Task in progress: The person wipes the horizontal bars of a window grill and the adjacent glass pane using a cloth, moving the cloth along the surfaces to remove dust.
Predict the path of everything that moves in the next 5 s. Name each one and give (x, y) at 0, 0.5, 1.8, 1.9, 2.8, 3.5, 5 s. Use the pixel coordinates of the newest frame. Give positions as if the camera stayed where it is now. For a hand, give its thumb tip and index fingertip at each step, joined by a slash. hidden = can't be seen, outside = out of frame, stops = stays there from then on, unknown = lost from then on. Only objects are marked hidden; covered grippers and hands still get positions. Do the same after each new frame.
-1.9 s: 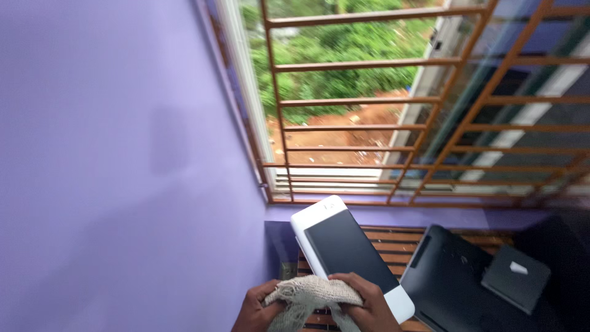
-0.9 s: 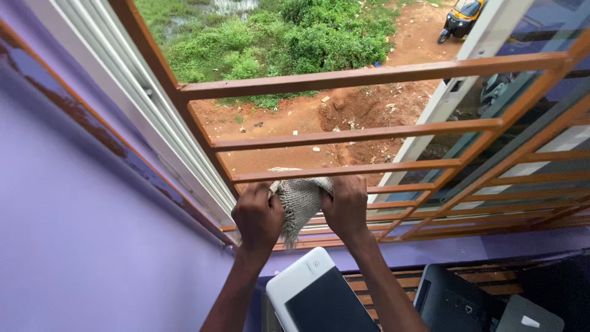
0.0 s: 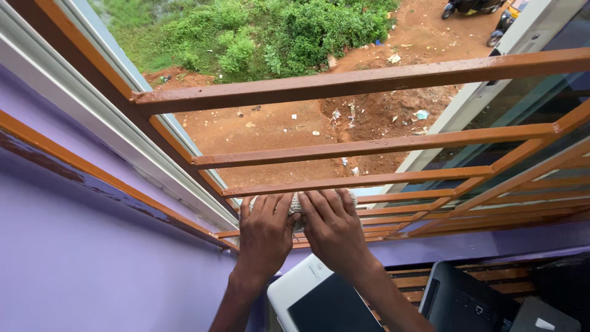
beige knitted cloth: (297, 203) (333, 205) (298, 206) (293, 206) (398, 196) (392, 195) (400, 203)
left hand: (297, 214)/(293, 192) (329, 214)/(326, 192) (287, 217)/(289, 193) (282, 219)/(285, 193) (386, 205)/(386, 184) (380, 206)/(387, 187) (392, 209)/(403, 185)
right hand: (308, 218)/(303, 193) (338, 217)/(344, 190) (295, 205)/(298, 194) (290, 208)/(292, 197) (398, 195)/(401, 177) (392, 195)/(397, 183) (408, 200)/(408, 180)

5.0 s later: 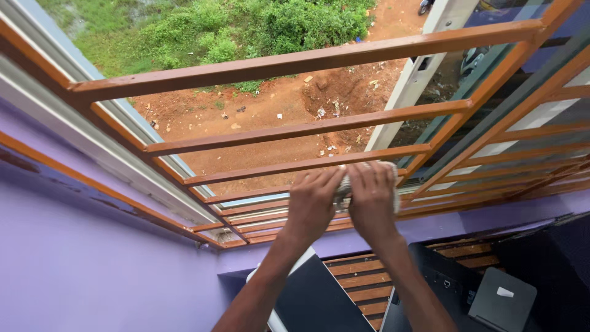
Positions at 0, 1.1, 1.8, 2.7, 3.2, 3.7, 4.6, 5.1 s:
beige knitted cloth: (344, 184) (252, 223) (347, 204) (245, 224) (266, 210) (353, 200) (259, 213) (356, 204)
left hand: (336, 190)/(344, 167) (248, 227)/(245, 204) (342, 212)/(342, 194) (237, 231)/(238, 204) (254, 219)/(257, 208) (347, 203)/(347, 195) (262, 213)/(257, 209) (346, 208)/(346, 202)
right hand: (353, 182)/(352, 163) (259, 224)/(253, 202) (348, 199)/(350, 192) (247, 220)/(251, 206) (280, 203)/(275, 197) (356, 194)/(357, 185) (266, 212)/(267, 206) (358, 199)/(358, 190)

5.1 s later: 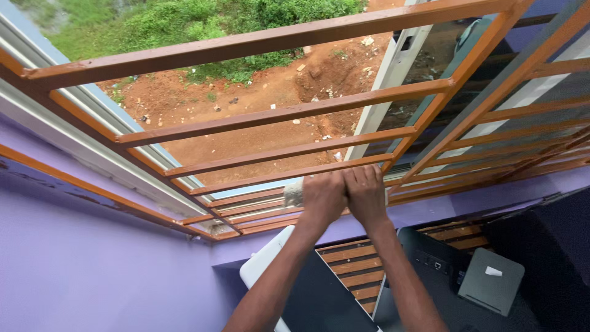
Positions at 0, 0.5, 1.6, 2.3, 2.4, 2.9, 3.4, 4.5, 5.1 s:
beige knitted cloth: (343, 187) (292, 190) (340, 183) (250, 215) (242, 211) (238, 214) (242, 207) (335, 197) (279, 207)
left hand: (333, 192)/(333, 185) (288, 200)/(285, 193) (332, 191)/(335, 175) (237, 230)/(246, 206) (229, 229)/(236, 206) (230, 222)/(235, 203) (234, 217)/(237, 196) (330, 198)/(331, 189) (273, 209)/(272, 204)
right hand: (345, 182)/(345, 173) (299, 189)/(301, 184) (346, 180)/(345, 166) (267, 220)/(254, 207) (257, 221)/(247, 206) (247, 214)/(241, 199) (257, 207)/(252, 197) (340, 191)/(339, 183) (285, 206)/(286, 197)

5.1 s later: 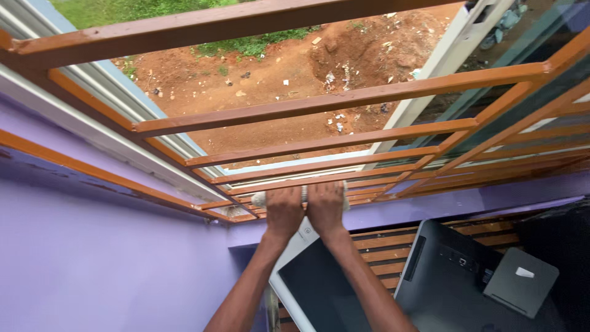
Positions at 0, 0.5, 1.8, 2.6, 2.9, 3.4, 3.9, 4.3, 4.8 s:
beige knitted cloth: (304, 194) (275, 201) (283, 193) (355, 183) (359, 182) (296, 199) (282, 209) (279, 205) (318, 197)
left hand: (299, 195)/(298, 190) (272, 201)/(270, 193) (279, 196)/(279, 187) (352, 192)/(350, 180) (348, 192)/(353, 181) (288, 207)/(293, 189) (272, 219)/(276, 201) (274, 216)/(273, 195) (312, 207)/(312, 198)
right hand: (310, 193)/(311, 184) (282, 198)/(281, 191) (291, 191)/(292, 186) (363, 181)/(361, 170) (369, 183)/(363, 172) (315, 210)/(304, 193) (296, 217)/(286, 203) (290, 209)/(282, 191) (328, 199)/(325, 186)

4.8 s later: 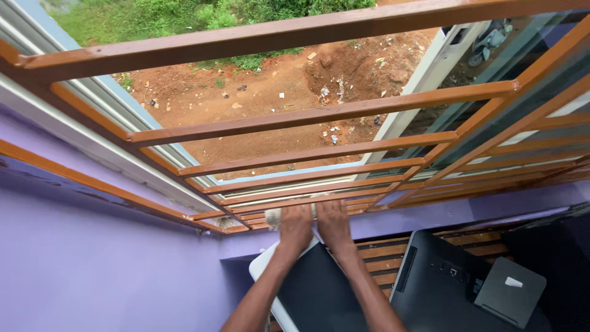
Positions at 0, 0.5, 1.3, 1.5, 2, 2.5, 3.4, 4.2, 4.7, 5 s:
beige knitted cloth: (313, 211) (342, 207) (292, 215) (333, 211) (335, 210) (265, 221) (271, 222) (287, 222) (337, 217) (335, 218)
left hand: (306, 221)/(306, 211) (338, 216)/(337, 205) (286, 219)/(286, 211) (325, 216)/(326, 208) (325, 214)/(329, 206) (255, 233)/(261, 214) (263, 233)/(264, 230) (280, 224)/(281, 217) (335, 223)/(331, 214) (329, 222)/(328, 211)
right hand: (322, 213)/(319, 200) (346, 210)/(347, 194) (302, 215)/(300, 210) (343, 212)/(340, 204) (345, 209)/(344, 198) (277, 225)/(269, 208) (281, 229)/(279, 215) (295, 219)/(302, 220) (343, 213)/(348, 215) (341, 213)/(344, 211)

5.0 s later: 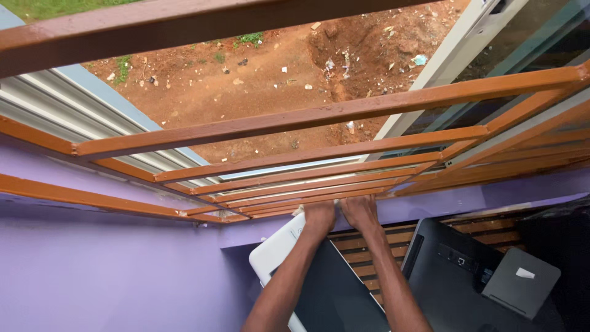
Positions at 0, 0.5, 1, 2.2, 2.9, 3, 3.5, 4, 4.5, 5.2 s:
beige knitted cloth: (336, 203) (280, 212) (260, 218) (265, 169) (336, 150) (353, 150) (344, 169) (257, 145) (352, 139) (272, 147)
left hand: (329, 207)/(328, 195) (273, 211)/(270, 204) (252, 228)/(255, 217) (249, 184)/(247, 167) (321, 167)/(321, 155) (338, 161)/(340, 150) (327, 180)/(334, 152) (238, 161)/(245, 121) (336, 150)/(334, 123) (257, 166)/(252, 130)
right hand: (341, 198)/(345, 195) (285, 207)/(291, 209) (269, 222)/(266, 211) (279, 183)/(272, 161) (345, 161)/(346, 142) (361, 160)/(366, 139) (360, 176)/(358, 154) (277, 153)/(266, 123) (360, 144)/(364, 116) (298, 152)/(289, 125)

